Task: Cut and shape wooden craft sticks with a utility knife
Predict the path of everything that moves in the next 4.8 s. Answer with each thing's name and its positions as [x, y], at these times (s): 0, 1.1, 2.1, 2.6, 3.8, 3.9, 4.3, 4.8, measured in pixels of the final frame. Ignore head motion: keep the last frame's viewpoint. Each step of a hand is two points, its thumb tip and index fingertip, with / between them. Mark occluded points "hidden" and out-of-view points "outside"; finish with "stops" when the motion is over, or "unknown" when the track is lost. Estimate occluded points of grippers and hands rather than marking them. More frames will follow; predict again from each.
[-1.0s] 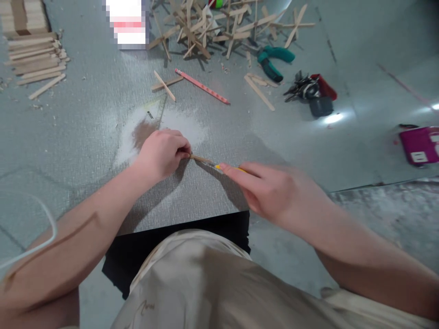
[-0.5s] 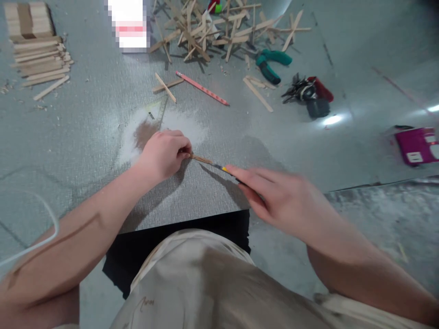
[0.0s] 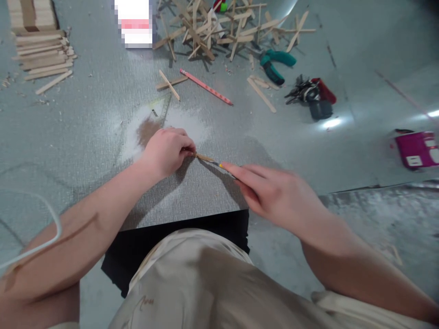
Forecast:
yellow and black utility knife: [233, 175] [227, 165] [245, 172] [219, 180] [216, 181] stops
right hand: [242, 180]/[222, 167] [248, 174]/[216, 164] [251, 181]/[228, 161] [226, 190]/[216, 168] [223, 190]/[211, 172] stops

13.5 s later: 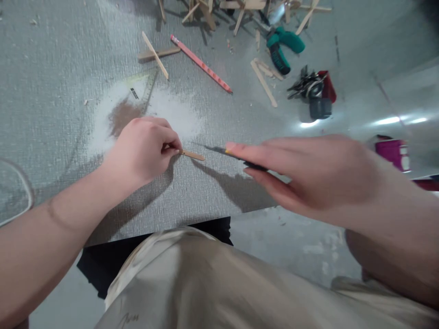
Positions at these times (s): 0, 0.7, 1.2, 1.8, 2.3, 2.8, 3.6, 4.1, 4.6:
yellow and black utility knife: [246, 162] [210, 121] [207, 126] [204, 124] [207, 120] [268, 108] [247, 118] [254, 104] [255, 104]
wooden craft stick: [189, 154] [192, 147] [195, 153] [191, 153] [187, 145] [167, 133] [174, 120] [180, 106] [180, 109]
left hand: [171, 147]/[177, 157] [178, 153]/[185, 157] [183, 161]/[189, 166] [183, 166]/[188, 168] [178, 160]/[179, 161] [166, 128]/[169, 122] [166, 121]/[170, 114] [170, 122]/[177, 105] [168, 118]/[178, 107]
right hand: [257, 168]/[223, 153] [200, 138]/[201, 112] [198, 143]/[202, 119] [193, 144]/[198, 116] [198, 134]/[201, 104] [273, 96]/[258, 77] [211, 109]/[215, 91] [211, 109]/[201, 83] [204, 108]/[197, 92]

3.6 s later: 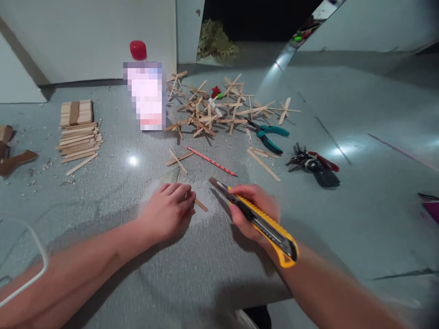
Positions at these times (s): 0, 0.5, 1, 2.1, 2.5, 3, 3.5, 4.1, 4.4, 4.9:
yellow and black utility knife: [257, 221] [259, 217] [261, 211] [250, 216] [250, 216] [247, 219] [248, 223] [248, 216] stops
wooden craft stick: [198, 203] [202, 194] stops
right hand: [227, 205]/[228, 197] [227, 206]/[217, 194] [221, 199]/[215, 192] [216, 203]/[208, 201] stops

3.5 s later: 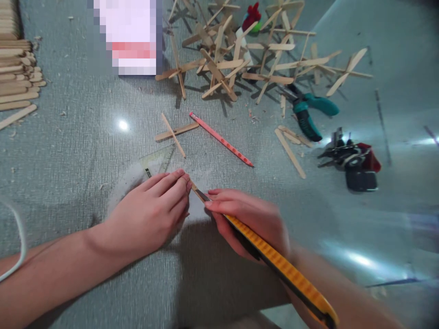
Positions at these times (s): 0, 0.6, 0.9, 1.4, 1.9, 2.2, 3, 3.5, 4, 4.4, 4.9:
yellow and black utility knife: [268, 254] [270, 243] [265, 245] [264, 245] [261, 252] [263, 258] [264, 260] [268, 249] [265, 247] [263, 249] [262, 260]
right hand: [215, 212]/[205, 213] [216, 208]/[204, 207] [215, 208]/[203, 209] [215, 208]/[204, 209] [211, 213]/[203, 212] [212, 217]/[204, 226] [214, 219]/[204, 221] [217, 210]/[206, 209] [215, 212]/[205, 210] [214, 212]/[202, 209] [212, 221]/[203, 218]

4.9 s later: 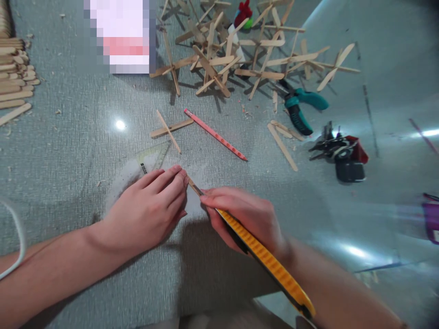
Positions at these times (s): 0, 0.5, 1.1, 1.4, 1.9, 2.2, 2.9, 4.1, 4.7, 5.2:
yellow and black utility knife: [254, 247] [258, 238] [252, 240] [253, 246] [258, 238] [257, 237] [252, 245] [257, 241] [250, 245] [255, 243]
right hand: [208, 213]/[198, 210] [211, 206]/[200, 205] [209, 205]/[198, 203] [209, 213]/[201, 209] [212, 205]/[202, 203] [212, 203]/[202, 204] [206, 209]/[199, 212] [212, 205]/[202, 204] [209, 208]/[198, 206] [213, 206]/[200, 202]

